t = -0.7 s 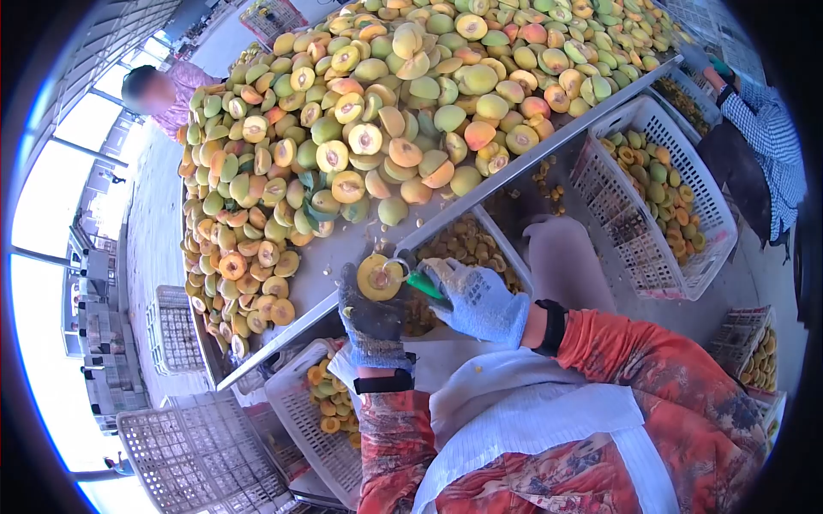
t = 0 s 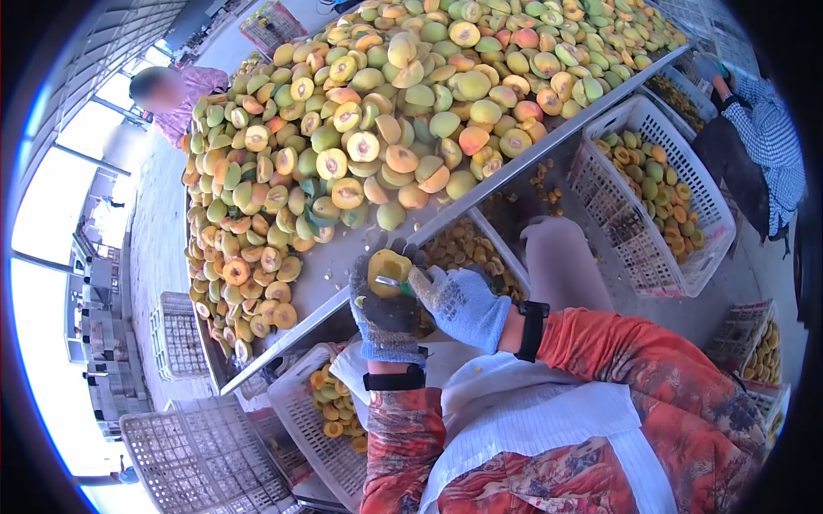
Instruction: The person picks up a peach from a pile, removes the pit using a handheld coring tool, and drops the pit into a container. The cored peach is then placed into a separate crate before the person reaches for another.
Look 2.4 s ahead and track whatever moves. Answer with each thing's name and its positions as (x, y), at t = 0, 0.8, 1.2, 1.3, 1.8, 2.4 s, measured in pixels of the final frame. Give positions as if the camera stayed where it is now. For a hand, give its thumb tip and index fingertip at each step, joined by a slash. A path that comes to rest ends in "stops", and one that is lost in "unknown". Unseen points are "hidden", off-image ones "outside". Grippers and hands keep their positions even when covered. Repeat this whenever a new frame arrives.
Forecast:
green-handled coring tool: (403, 287) (457, 261) (429, 261) (411, 273) (409, 307) (419, 298)
yellow-green peach half: (391, 216) (383, 210) (354, 243) (364, 258) (390, 291) (397, 283)
left hand: (367, 261)/(384, 245) (391, 210)/(373, 207) (372, 241)/(363, 222) (352, 249)/(364, 234) (360, 277)/(380, 257) (372, 267)/(384, 255)
right hand: (430, 301)/(416, 273) (466, 280)/(465, 247) (438, 280)/(437, 258) (422, 293)/(427, 274) (411, 326)/(413, 308) (442, 328)/(426, 285)

